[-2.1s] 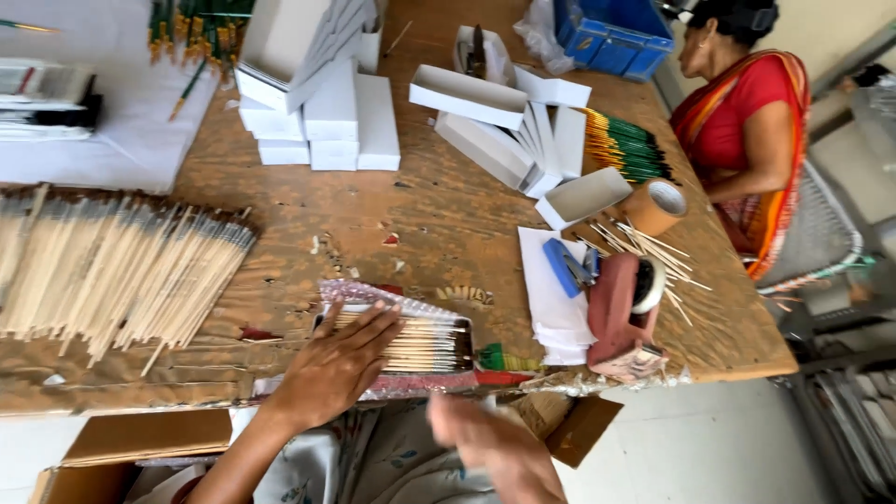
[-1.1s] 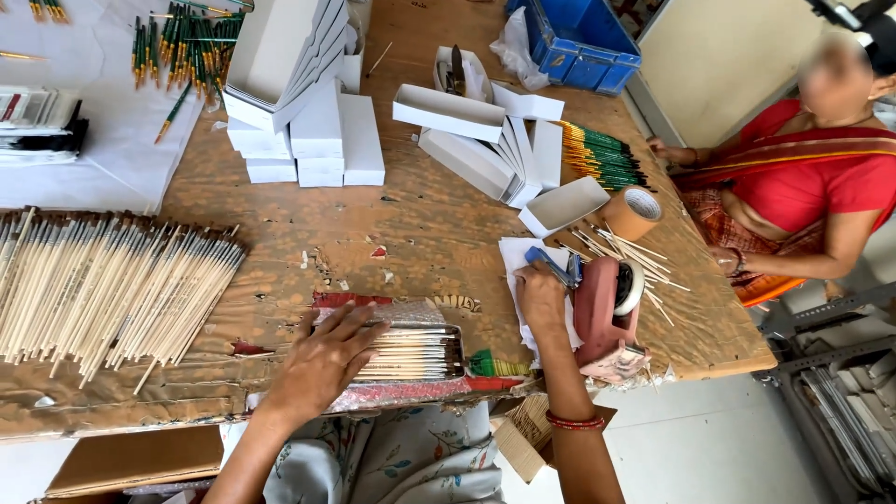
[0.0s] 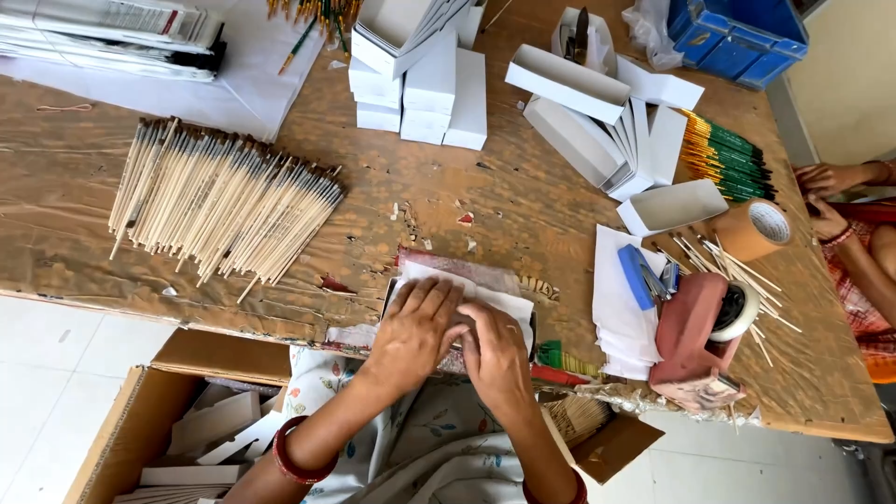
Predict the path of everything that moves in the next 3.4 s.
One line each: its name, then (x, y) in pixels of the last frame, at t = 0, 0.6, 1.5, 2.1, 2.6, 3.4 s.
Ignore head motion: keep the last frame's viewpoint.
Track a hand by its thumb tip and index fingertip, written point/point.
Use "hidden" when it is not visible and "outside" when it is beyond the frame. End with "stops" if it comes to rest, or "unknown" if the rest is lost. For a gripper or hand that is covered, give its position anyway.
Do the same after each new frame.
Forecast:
white box lid: (398, 20) (398, 20) (398, 20) (398, 20) (398, 20) outside
bubble wrap sheet: (462, 280) (479, 302) (471, 316) (463, 313) (462, 339) (484, 318)
white tissue paper sheet: (473, 298) (484, 320) (477, 317) (471, 316) hidden hidden
left hand: (466, 330)/(459, 286) (463, 335)/(460, 302) (435, 348)/(440, 333) (430, 345)/(436, 321) (442, 339)/(470, 310) (466, 333)/(491, 316)
right hand: (462, 335)/(461, 306) (495, 326)/(527, 307) (502, 335)/(507, 323) (483, 352)/(501, 333) (480, 346)/(470, 313) outside

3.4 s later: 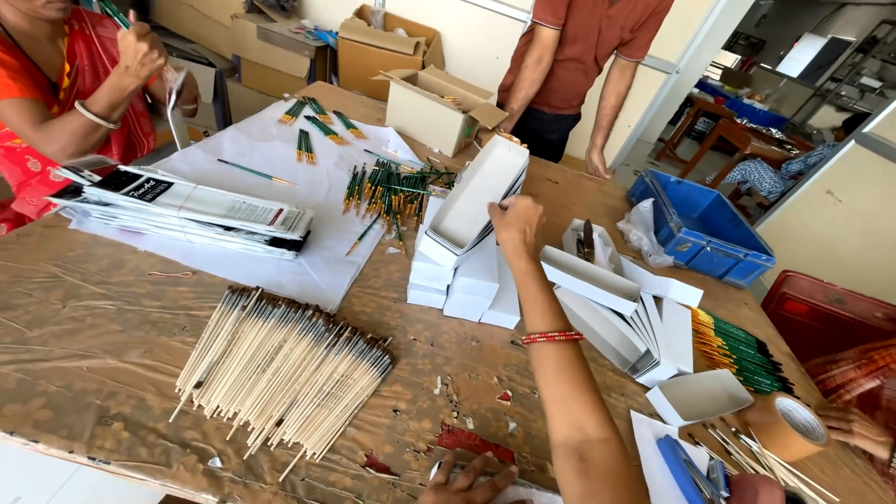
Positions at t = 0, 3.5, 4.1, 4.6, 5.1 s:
white box tray filled with brushes: (504, 496) (580, 465) (623, 424) (642, 428) (655, 446)
white box lid: (477, 193) (574, 462) (639, 414) (660, 416) (674, 435)
left hand: outside/(522, 492) outside/(604, 455) (636, 445)/(619, 387) (653, 440)/(651, 412) (674, 471)/(666, 438)
right hand: (487, 204)/(500, 212) outside/(623, 462) outside outside/(747, 503) outside

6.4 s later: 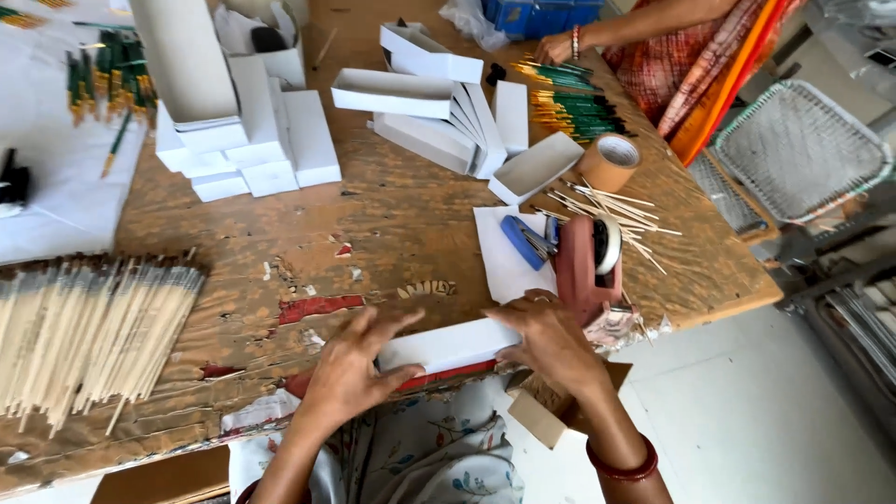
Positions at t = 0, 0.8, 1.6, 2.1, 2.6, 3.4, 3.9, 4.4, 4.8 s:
white box tray filled with brushes: (445, 350) (482, 355) (498, 351) (489, 340) (489, 359) (482, 327) (508, 336) (507, 365) (459, 328)
white box lid: (445, 346) (483, 351) (496, 346) (486, 337) (486, 357) (484, 322) (508, 333) (508, 360) (457, 325)
left hand: (421, 372)/(416, 312) (447, 381)/(437, 370) (459, 396)/(461, 385) (458, 375)/(446, 327) (492, 400)/(481, 314) (501, 346)/(497, 322) (517, 367)/(506, 347) (519, 438)/(515, 396) (435, 349)/(440, 324)
right hand: (503, 360)/(487, 312) (632, 326)/(630, 321) (518, 403)/(512, 402) (489, 359)/(485, 370) (512, 388)/(518, 349) (620, 326)/(620, 326) (601, 380)/(604, 383) (534, 389)/(529, 401) (461, 353)/(485, 298)

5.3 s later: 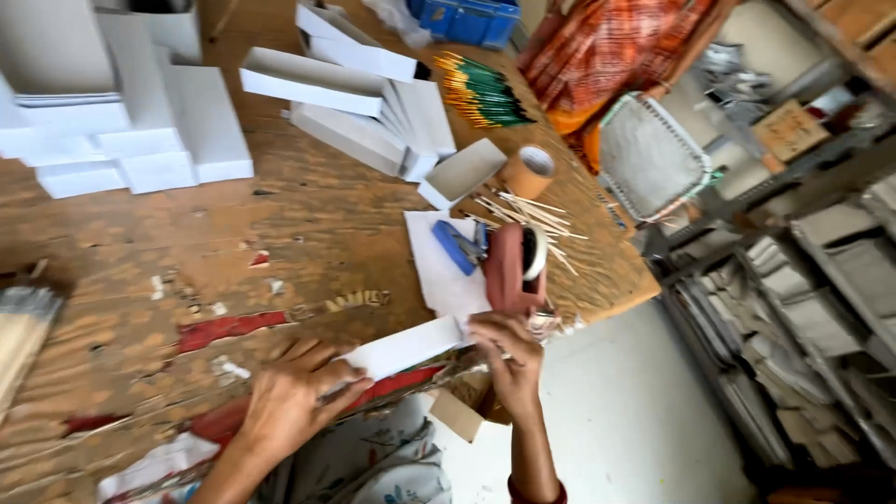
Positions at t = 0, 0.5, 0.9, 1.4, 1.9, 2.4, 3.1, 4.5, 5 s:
white box tray filled with brushes: (402, 351) (404, 346) (408, 346) (415, 351) (382, 362) (298, 173) hidden hidden hidden
white box lid: (402, 349) (407, 339) (393, 345) (389, 355) (349, 396) (277, 169) (224, 102) stops
empty white box tray: (347, 139) (347, 139) (347, 139) (347, 139) (347, 139) (347, 139) (310, 113) hidden hidden
empty white box tray: (312, 81) (312, 81) (312, 81) (312, 81) (312, 81) (312, 81) (334, 47) hidden hidden
left hand: (362, 385)/(349, 377) (369, 383)/(358, 371) (374, 392)/(374, 378) (378, 393)/(397, 356) (333, 394)/(321, 343) (247, 343)/(244, 316) (229, 340)/(238, 310) outside outside
right hand: (476, 338)/(472, 323) (549, 320)/(546, 320) (512, 364)/(514, 366) (425, 366)/(407, 382) (404, 353)/(398, 344) (321, 174)/(317, 164) (359, 128)/(348, 124) unknown

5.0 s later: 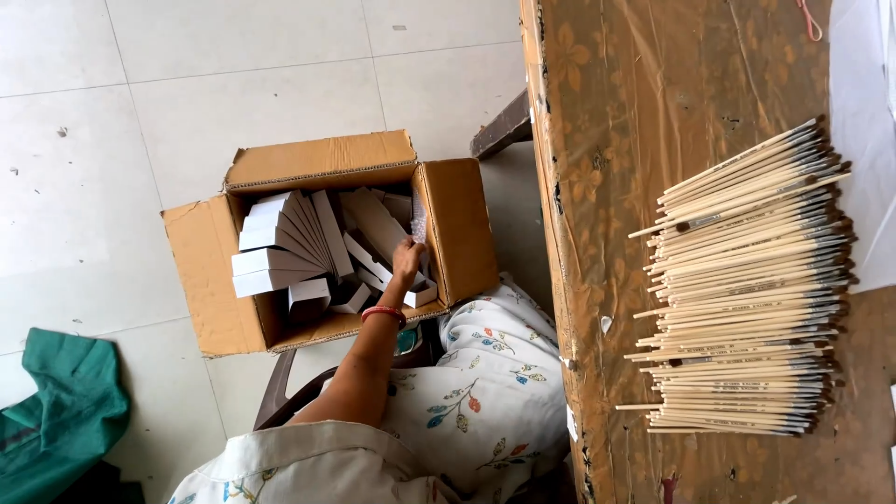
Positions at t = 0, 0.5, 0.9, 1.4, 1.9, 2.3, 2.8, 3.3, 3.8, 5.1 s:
bubble wrap sheet: (419, 221) (393, 163) outside outside outside outside outside outside outside outside
left hand: (424, 248)/(420, 246) (359, 166)/(367, 160) outside outside outside outside outside outside outside outside

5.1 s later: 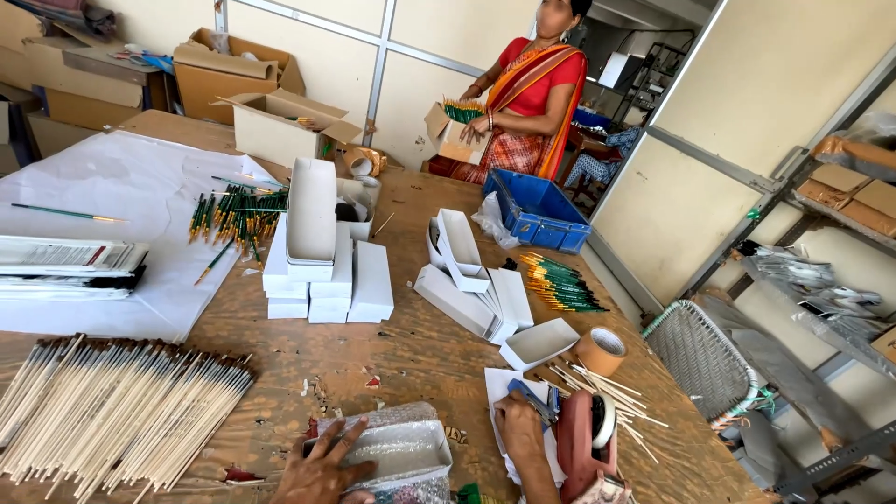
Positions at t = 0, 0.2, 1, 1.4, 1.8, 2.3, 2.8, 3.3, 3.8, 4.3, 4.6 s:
empty white box tray: (386, 454) (395, 452) (400, 440) (389, 443) (381, 445) (395, 445) (362, 364) (362, 347) (359, 359) (350, 355) (350, 355)
bubble wrap sheet: (389, 455) (398, 455) (405, 449) (394, 444) (385, 449) (398, 444) (363, 371) (362, 354) (360, 362) hidden hidden
white tissue paper sheet: (515, 413) (524, 409) (437, 401) (387, 441) (369, 444) (393, 444) (357, 360) (361, 344) (355, 357) (362, 346) (362, 346)
bunch of wooden-handled paintbrushes: (193, 423) (193, 423) (193, 423) (193, 423) (193, 423) (193, 423) (193, 423) (214, 404) (226, 392) (335, 390) (339, 390)
left hand: (372, 497)/(367, 474) (378, 499)/(380, 465) (386, 467)/(375, 439) (350, 446)/(340, 433) (417, 492)/(401, 454) (380, 483)/(364, 459) (280, 438)/(240, 392) (222, 395)/(191, 394) (243, 372)/(226, 367) (343, 423)/(350, 398) (340, 412)/(348, 394)
right hand: (501, 408)/(498, 404) (510, 397)/(511, 397) (442, 424)/(437, 416) (410, 451)/(395, 436) (409, 455)/(399, 431) (401, 436)/(393, 425) (387, 345)/(370, 333) outside (377, 375)/(363, 369) (336, 400)/(335, 391) (337, 400)/(336, 393)

